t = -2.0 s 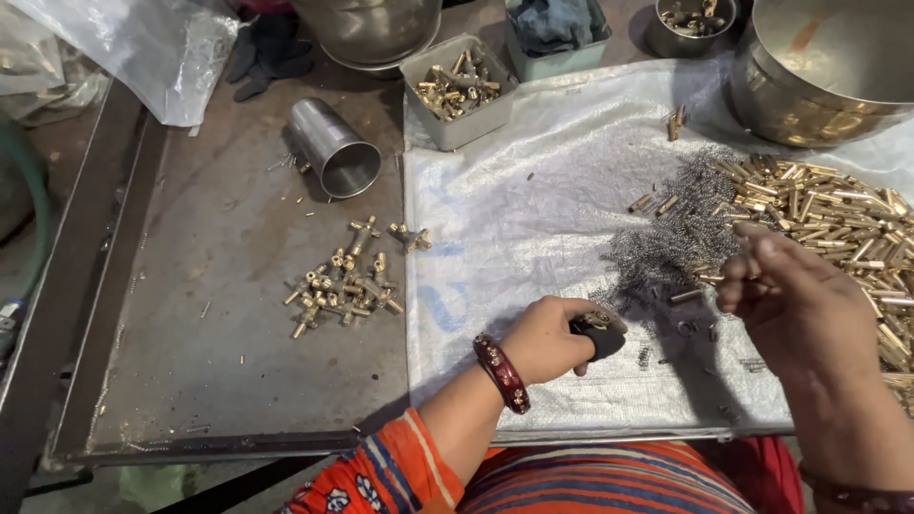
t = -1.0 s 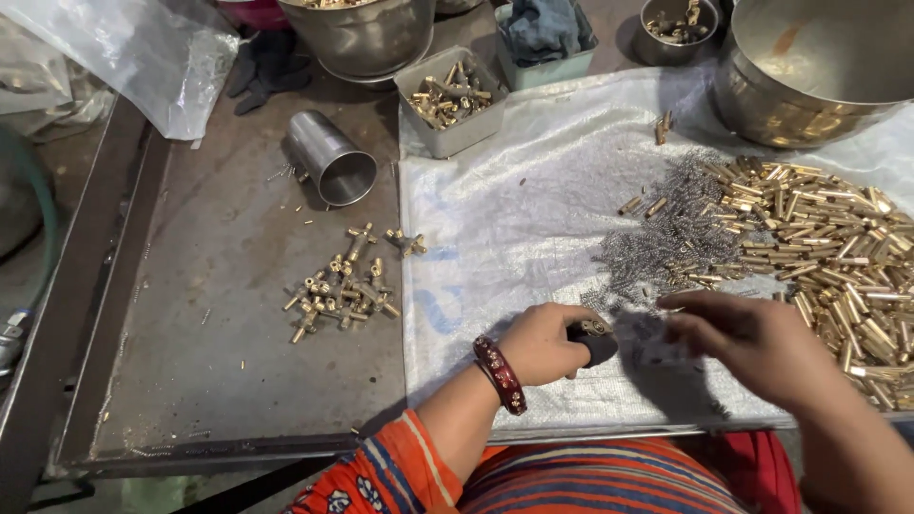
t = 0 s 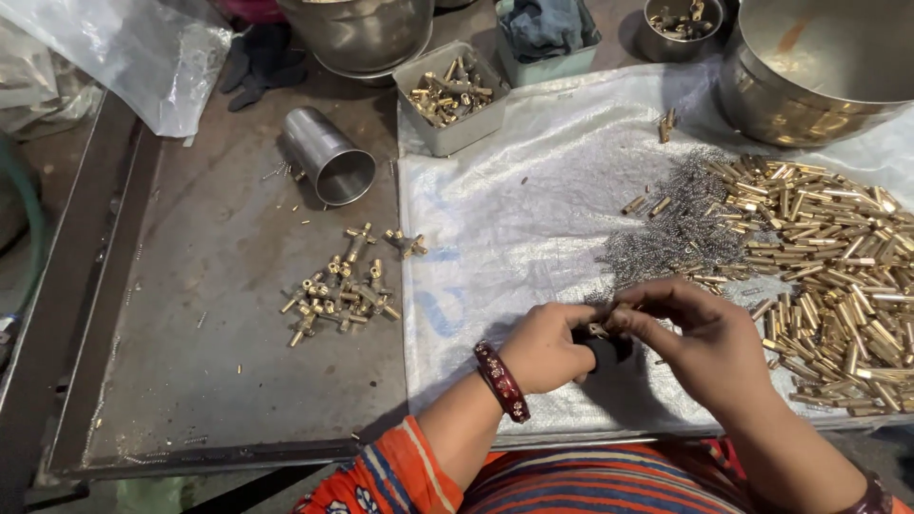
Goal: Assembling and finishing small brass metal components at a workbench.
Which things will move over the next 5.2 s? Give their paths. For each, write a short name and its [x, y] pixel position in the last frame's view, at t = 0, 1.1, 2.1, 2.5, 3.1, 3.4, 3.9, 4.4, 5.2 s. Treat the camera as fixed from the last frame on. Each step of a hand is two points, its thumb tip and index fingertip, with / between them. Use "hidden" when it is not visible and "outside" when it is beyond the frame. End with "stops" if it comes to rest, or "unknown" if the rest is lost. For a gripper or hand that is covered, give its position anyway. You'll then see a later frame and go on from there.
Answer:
large steel pot with rust stain: [817, 67] [817, 67] [817, 67] [817, 67] [817, 67] [817, 67] [817, 67] [790, 47] [768, 67]
brass valve body: [596, 330] [561, 327] [562, 331] [564, 335] [558, 345] [554, 342] [540, 314] [546, 315] [548, 323]
left hand: [593, 354]/[613, 335] [571, 281]/[580, 322] [562, 286]/[579, 318] [561, 296]/[574, 312] [572, 297]/[581, 325] [576, 292]/[580, 316] [543, 268]/[557, 276] [546, 276]/[563, 271] [556, 276]/[567, 283]
right hand: [629, 320]/[625, 301] [718, 299]/[723, 283] [599, 335]/[599, 315] [592, 333]/[591, 312] [586, 339]/[589, 324] [595, 331]/[599, 318] [738, 167]/[740, 151] [847, 118]/[790, 135] [815, 151]/[814, 130]

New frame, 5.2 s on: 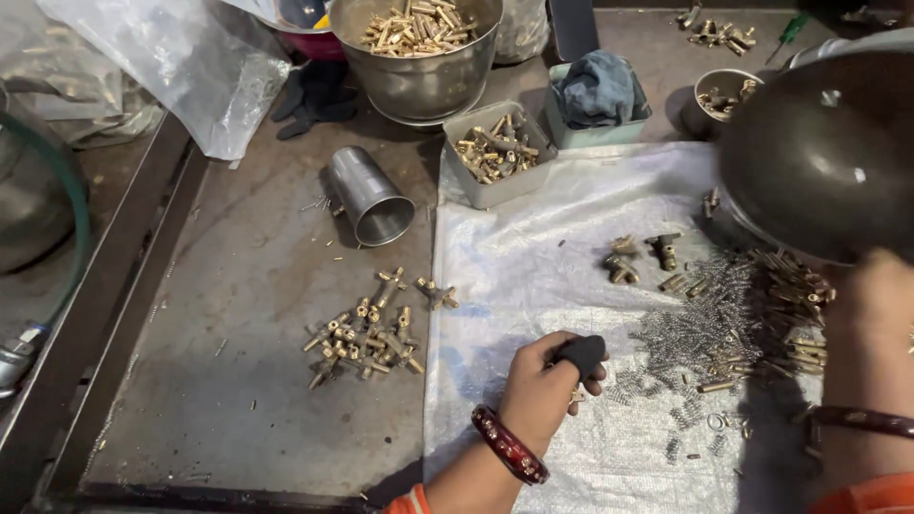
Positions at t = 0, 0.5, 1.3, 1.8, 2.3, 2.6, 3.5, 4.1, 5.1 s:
large steel pot with rust stain: [825, 157] [904, 183] outside stops
brass valve body: [664, 248] [664, 248] [678, 246] [575, 365] [610, 397] [613, 403] [623, 410] [619, 401] [635, 426]
left hand: [590, 347]/[600, 355] [600, 353]/[608, 361] [592, 355]/[600, 359] [586, 370]/[600, 352] [602, 393]/[610, 373] [601, 411]/[613, 383] [616, 420]/[632, 391] [618, 404]/[626, 389] [615, 435]/[640, 418]
right hand: [864, 242]/[863, 219] [898, 226]/[856, 227] [677, 246]/[687, 235] [763, 358]/[752, 339] [657, 365]/[646, 343] [642, 366]/[639, 351] [646, 409]/[647, 397] [776, 380]/[776, 361] [673, 401]/[655, 375]

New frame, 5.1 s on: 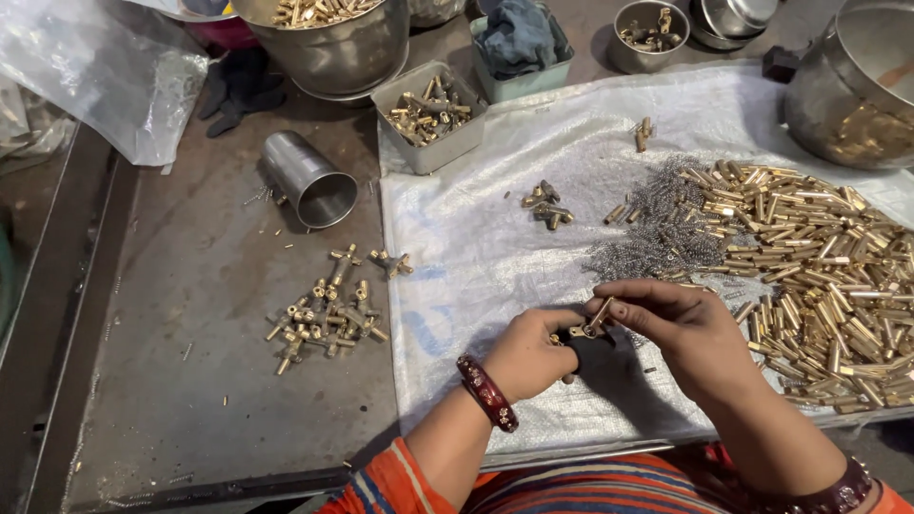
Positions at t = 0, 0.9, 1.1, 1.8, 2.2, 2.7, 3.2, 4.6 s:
brass valve body: [580, 331] [541, 345] [540, 346] [544, 337] [546, 344] hidden hidden hidden
brass valve body: [553, 214] [553, 214] [553, 214] [553, 214] [553, 214] [551, 215] [539, 304] [559, 302]
left hand: [577, 356]/[598, 337] [562, 306]/[571, 329] [560, 300]/[573, 319] [542, 301]/[562, 320] [548, 308]/[569, 320] [579, 323]/[578, 340] [531, 271]/[547, 290] [574, 315]/[577, 306]
right hand: [621, 312]/[604, 293] [704, 291]/[709, 276] [709, 291]/[717, 277] [574, 328]/[567, 311] [573, 336]/[576, 320] [560, 236]/[556, 209] [551, 258]/[557, 238] [589, 322]/[591, 291]

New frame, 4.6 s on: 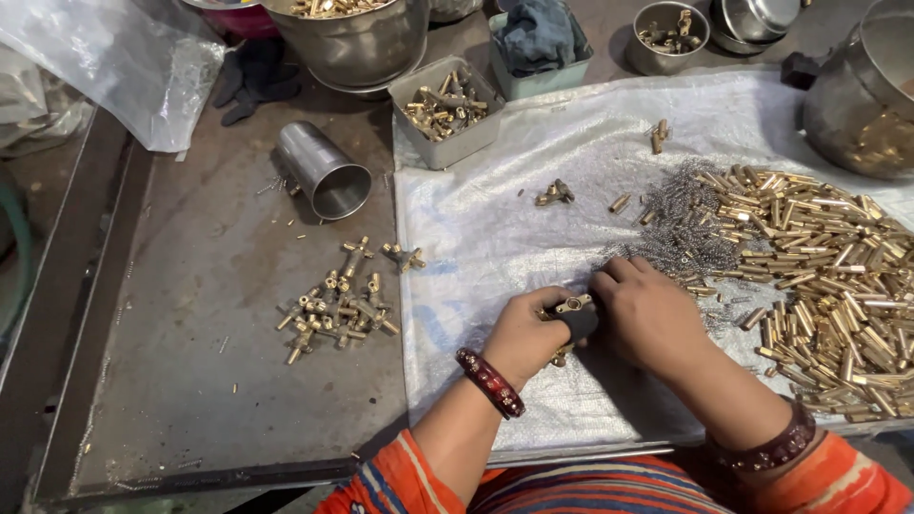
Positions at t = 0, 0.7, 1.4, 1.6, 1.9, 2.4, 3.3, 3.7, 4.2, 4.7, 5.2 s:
brass valve body: [571, 304] [566, 313] [574, 304] [576, 307] [578, 307] [588, 322] [592, 346] [583, 346] [563, 349] [567, 322] [572, 330]
small brass pin: [618, 203] [618, 203] [613, 204] [614, 197] [633, 301] [627, 332] [624, 331] hidden hidden hidden hidden
left hand: [585, 317]/[588, 309] [587, 329]/[592, 308] [593, 317]/[599, 307] [595, 320]/[600, 312] [587, 333]/[594, 308] [581, 347]/[599, 319] [609, 364]/[612, 352] [620, 370]/[625, 367] [582, 312]/[600, 322] [565, 283]/[583, 322] [564, 301]/[583, 317]
right hand: [600, 325]/[603, 294] [597, 310]/[588, 306] [624, 218]/[612, 199] [618, 208]/[616, 192] [632, 316]/[624, 298] [624, 342]/[616, 325] [622, 345]/[625, 327] [630, 351]/[620, 339] [752, 302]/[750, 277] [733, 305]/[744, 290] [598, 337]/[598, 317]

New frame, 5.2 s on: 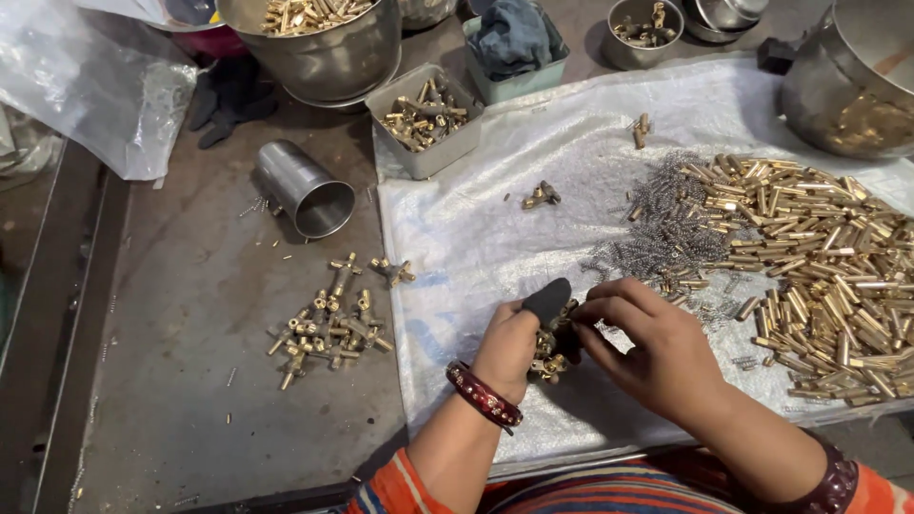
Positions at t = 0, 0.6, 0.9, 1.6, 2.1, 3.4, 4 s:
brass valve body: [557, 331] [556, 361] [522, 312] hidden hidden hidden hidden
brass valve body: [541, 196] [541, 196] [541, 196] [538, 199] [539, 265] [589, 348] [587, 333]
left hand: [549, 303]/[569, 317] [571, 311]/[589, 330] [516, 282]/[538, 296] [530, 224]/[517, 197] [569, 284]/[557, 269] [593, 371]/[603, 342] [597, 355]/[616, 333]
right hand: [583, 336]/[581, 316] [584, 350]/[592, 337] [618, 356]/[623, 342] [698, 359]/[701, 346] [728, 321]/[725, 307] [624, 353]/[619, 338] [700, 296]/[713, 281]

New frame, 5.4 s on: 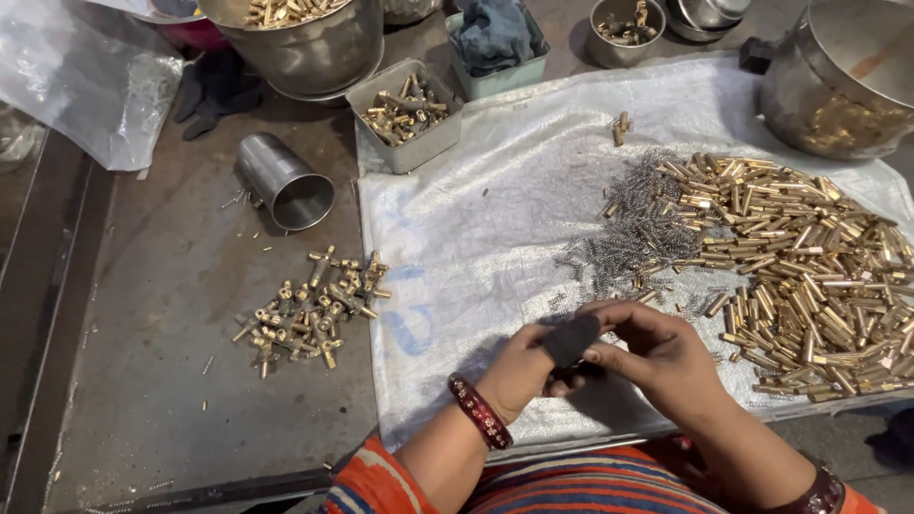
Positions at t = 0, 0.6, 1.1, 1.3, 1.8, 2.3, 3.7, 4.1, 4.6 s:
brass valve body: [568, 371] [563, 340] [547, 337] [551, 339] [556, 362] [548, 342] [377, 337] stops
left hand: [580, 332]/[589, 359] [561, 309]/[574, 349] [540, 293]/[565, 337] [541, 297]/[562, 334] [558, 329]/[575, 347] [531, 293]/[572, 340] outside [94, 84]/[47, 52] [749, 355]/[764, 294]
right hand: [601, 343]/[593, 321] [680, 294]/[684, 279] [645, 294]/[640, 279] [574, 348]/[572, 327] [580, 357]/[584, 339] [613, 373]/[612, 359] [618, 357]/[614, 343] [474, 384]/[461, 302] [563, 465]/[548, 411]

